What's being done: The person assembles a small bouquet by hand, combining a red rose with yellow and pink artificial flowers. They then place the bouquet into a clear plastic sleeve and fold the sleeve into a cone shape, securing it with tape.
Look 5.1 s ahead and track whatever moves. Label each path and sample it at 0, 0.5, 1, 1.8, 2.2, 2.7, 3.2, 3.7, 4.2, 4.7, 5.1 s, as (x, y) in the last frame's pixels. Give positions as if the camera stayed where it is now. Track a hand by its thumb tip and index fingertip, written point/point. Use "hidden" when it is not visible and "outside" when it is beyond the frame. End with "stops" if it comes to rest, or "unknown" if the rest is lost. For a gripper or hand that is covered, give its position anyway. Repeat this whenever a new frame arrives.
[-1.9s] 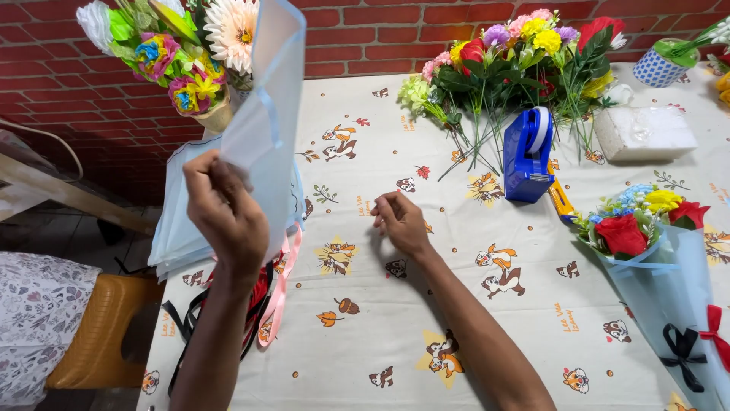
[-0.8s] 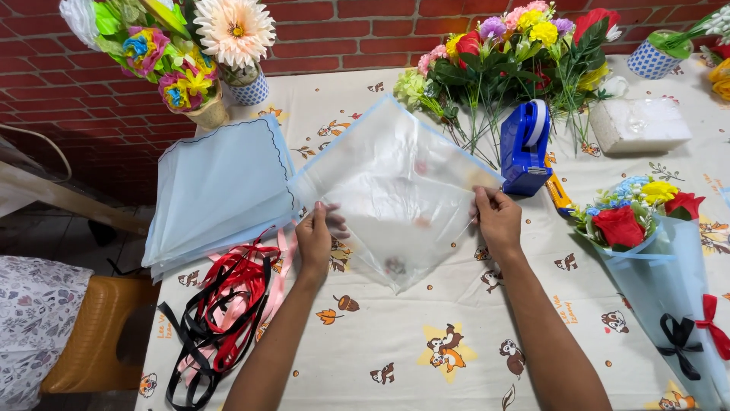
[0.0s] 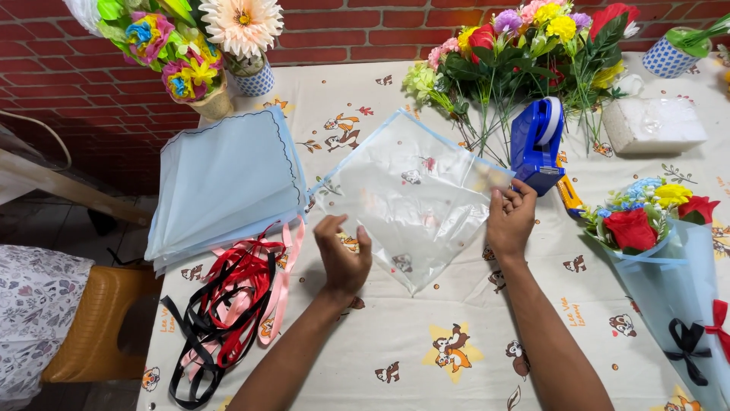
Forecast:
left hand: (360, 228)/(343, 215) (414, 265)/(406, 234) (407, 278)/(399, 230) (422, 272)/(394, 226) (423, 280)/(400, 230) (413, 306)/(419, 267) (410, 336)/(419, 288) (410, 352)/(407, 297) (428, 218)/(413, 192) (427, 223)/(425, 201) (440, 244)/(424, 209)
right hand: (499, 191)/(515, 182) (480, 198)/(503, 181) (399, 256)/(391, 227) (452, 200)/(469, 176) (439, 207)/(469, 176) (440, 211)/(471, 171) (439, 211)/(469, 172) (439, 211)/(470, 172) (435, 210)/(464, 174) stops

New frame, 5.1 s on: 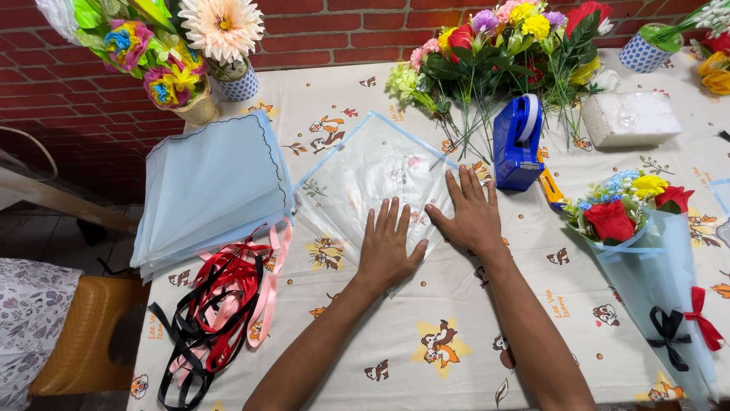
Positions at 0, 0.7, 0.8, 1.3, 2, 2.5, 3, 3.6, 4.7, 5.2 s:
right hand: (424, 206)/(445, 174) (428, 200)/(447, 173) (427, 200)/(447, 172) (433, 200)/(453, 172) (425, 210)/(423, 190) (432, 204)/(436, 183) (433, 203)/(438, 183) (433, 204)/(445, 182) (478, 137)/(487, 106) (486, 124)/(485, 116)

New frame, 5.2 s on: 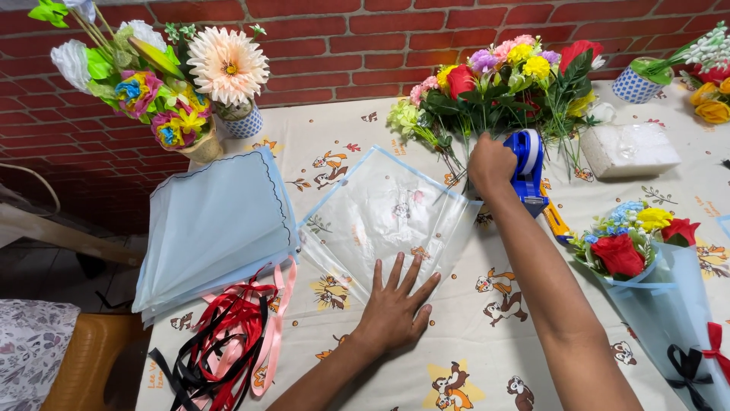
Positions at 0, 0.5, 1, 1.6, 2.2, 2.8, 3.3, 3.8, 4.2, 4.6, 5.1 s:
red artificial rose: (461, 87) (473, 66) (469, 58) (442, 121) (418, 147) (369, 130) (360, 131) (353, 129) (355, 124) (350, 114) (373, 126)
yellow artificial flower sprig: (532, 64) (532, 64) (532, 64) (532, 64) (532, 64) (532, 64) (532, 64) (532, 64) (532, 64) (532, 64) (530, 16)
left hand: (431, 307)/(439, 274) (433, 310)/(435, 270) (424, 304)/(429, 273) (405, 234)/(412, 221) (419, 192)/(424, 192) (381, 175)/(387, 173) (373, 175)/(383, 172) (370, 176)/(376, 169) (367, 173)/(376, 168) (367, 167)/(375, 164) (385, 177)/(392, 173)
right hand: (488, 155)/(486, 147) (473, 127)/(466, 134) (450, 151)/(435, 154) (428, 218)/(426, 219) (415, 239)/(414, 243) (402, 272)/(403, 277) (408, 270)/(411, 282) (422, 247)/(430, 257) (463, 167)/(470, 145) (484, 128)/(496, 119) (497, 96)/(503, 89)

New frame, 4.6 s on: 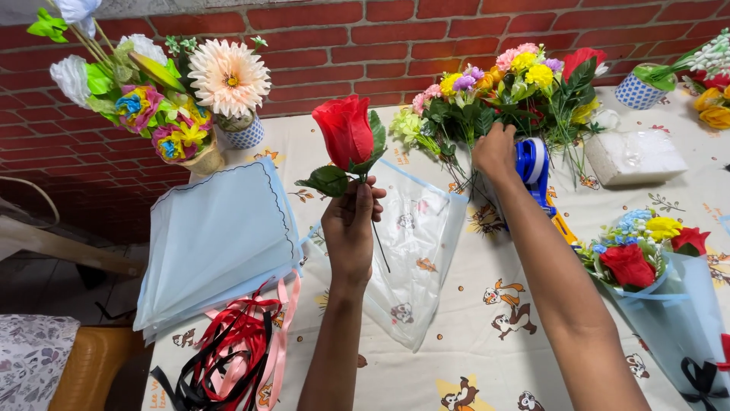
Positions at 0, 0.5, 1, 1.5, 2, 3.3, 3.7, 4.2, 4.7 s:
red artificial rose: (347, 139) (370, 149) (367, 151) (373, 170) (348, 156) (353, 173) (361, 174) (352, 169) (345, 168)
yellow artificial flower sprig: (535, 72) (528, 29) (443, 112) (412, 136) (445, 108) (385, 141) (402, 155) (389, 148) (376, 149)
left hand: (365, 186)/(373, 182) (383, 196)/(391, 190) (388, 199)/(389, 196) (404, 209)/(397, 202) (384, 196)/(383, 190) (394, 203)/(391, 197) (389, 213)/(394, 204) (383, 211)/(390, 211) (377, 213)/(381, 220)
right hand: (483, 138)/(494, 128) (496, 109)/(502, 102) (419, 204)/(424, 189) (402, 219)/(402, 216) (425, 208)/(431, 193) (398, 221)/(398, 215) (411, 223)/(405, 225) (398, 227)/(394, 234) (397, 233)/(385, 237)

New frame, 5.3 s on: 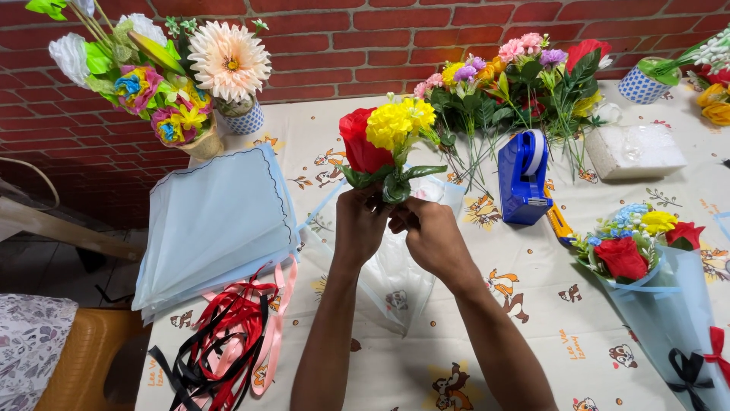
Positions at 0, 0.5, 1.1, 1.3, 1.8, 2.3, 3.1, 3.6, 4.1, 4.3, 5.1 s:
red artificial rose: (363, 147) (371, 141) (361, 140) (359, 137) (365, 136) (365, 128) (350, 129) (362, 134) (378, 140) (369, 139) (344, 135)
yellow artificial flower sprig: (400, 127) (413, 119) (399, 111) (398, 109) (404, 108) (402, 100) (388, 146) (405, 166) (424, 154) (415, 149) (390, 118)
pink artificial flower sprig: (520, 47) (520, 47) (520, 47) (520, 47) (520, 47) (519, 41) (466, 2) (399, 101) (413, 97) (408, 98) (370, 79)
left hand: (394, 196)/(398, 197) (394, 190)/(399, 190) (390, 185)/(395, 182) (391, 182)/(397, 181) (397, 184)/(400, 182) (397, 175)/(401, 175) (398, 188)/(400, 189) (397, 196)/(395, 195) (392, 199)/(394, 192) (397, 196)/(398, 191) (387, 184)/(383, 183)
right hand: (408, 216)/(392, 221) (414, 215)/(401, 219) (403, 211)/(389, 214) (404, 212)/(392, 209) (487, 114)/(478, 116) (526, 104)/(521, 102) (478, 90)/(484, 71) (402, 184)/(405, 166) (404, 183)/(407, 170) (404, 190)/(405, 175) (388, 212)/(388, 204)

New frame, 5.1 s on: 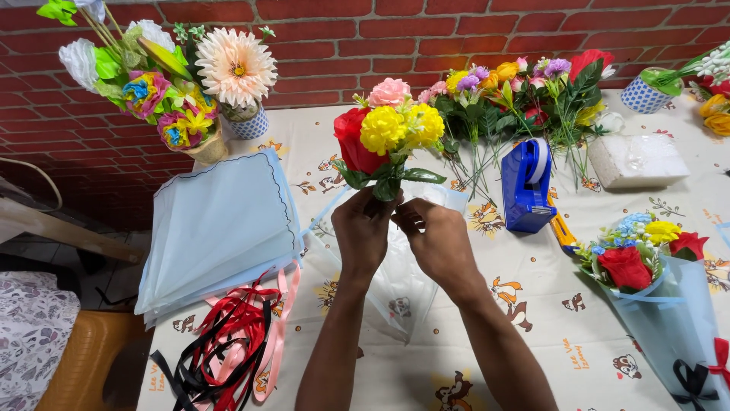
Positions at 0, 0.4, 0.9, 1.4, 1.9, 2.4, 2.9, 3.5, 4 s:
red artificial rose: (356, 146) (340, 144) (385, 147) (375, 146) (347, 141) (352, 149) (344, 157) (346, 163) (348, 155)
yellow artificial flower sprig: (401, 130) (383, 141) (440, 136) (405, 104) (368, 95) (364, 102) (359, 110) (351, 114) (345, 108)
pink artificial flower sprig: (389, 95) (383, 101) (419, 94) (342, 101) (313, 104) (309, 120) (308, 121) (301, 134) (301, 137)
left hand: (398, 195)/(393, 194) (395, 196)/(395, 202) (389, 196)/(395, 194) (388, 194)/(386, 193) (383, 182)/(375, 178) (381, 192)/(377, 182) (380, 190)/(378, 178) (379, 192)/(373, 184) (384, 197)/(373, 187)
right hand: (397, 223)/(397, 215) (396, 221)/(393, 221) (395, 219)/(390, 227) (402, 220)/(384, 225) (385, 209)/(383, 208) (389, 212)/(391, 214) (390, 208)/(388, 209) stops

